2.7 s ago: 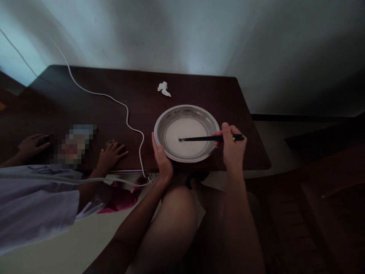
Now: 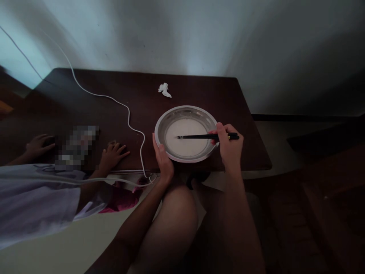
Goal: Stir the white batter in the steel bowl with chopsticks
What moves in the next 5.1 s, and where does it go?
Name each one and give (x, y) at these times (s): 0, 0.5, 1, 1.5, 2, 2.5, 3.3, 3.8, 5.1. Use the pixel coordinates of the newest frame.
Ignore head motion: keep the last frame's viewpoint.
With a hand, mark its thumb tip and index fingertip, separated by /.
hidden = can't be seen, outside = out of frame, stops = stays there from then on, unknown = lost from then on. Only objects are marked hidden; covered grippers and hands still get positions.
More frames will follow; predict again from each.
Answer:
pair of black chopsticks: (208, 136) (216, 135) (216, 131) (223, 134) (226, 137) (211, 138) (215, 136) (207, 135) (212, 133)
right hand: (221, 122)/(216, 136) (234, 118)/(228, 133) (225, 124)/(231, 128) (235, 122)/(230, 131) (241, 122)/(234, 131) (229, 122)/(223, 132) (231, 123)/(223, 133) (223, 123)/(217, 132) (228, 123)/(220, 132)

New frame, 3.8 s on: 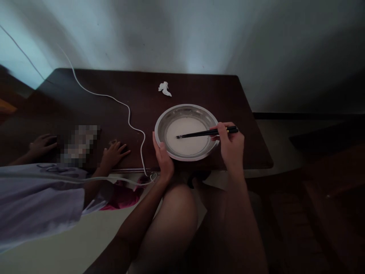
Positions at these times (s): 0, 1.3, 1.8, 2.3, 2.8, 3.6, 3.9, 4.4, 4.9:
pair of black chopsticks: (208, 133) (212, 132) (220, 131) (227, 133) (223, 136) (225, 135) (221, 130) (222, 136) (214, 136)
right hand: (224, 122)/(218, 131) (228, 121)/(221, 130) (235, 120)/(226, 130) (242, 119)/(231, 130) (239, 120)/(228, 132) (240, 119)/(228, 131) (234, 120)/(225, 129) (237, 120)/(227, 132) (231, 121)/(223, 132)

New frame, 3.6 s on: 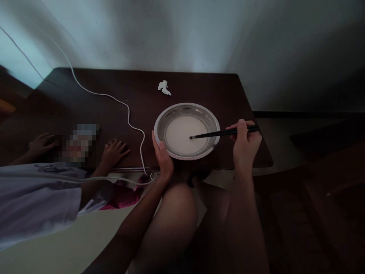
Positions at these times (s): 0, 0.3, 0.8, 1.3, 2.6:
pair of black chopsticks: (224, 133) (221, 129) (222, 135) (213, 135) (209, 130)
right hand: (239, 118)/(228, 129) (233, 118)/(225, 128) (236, 119)/(227, 130) (231, 120)/(223, 130) (226, 119)/(221, 127)

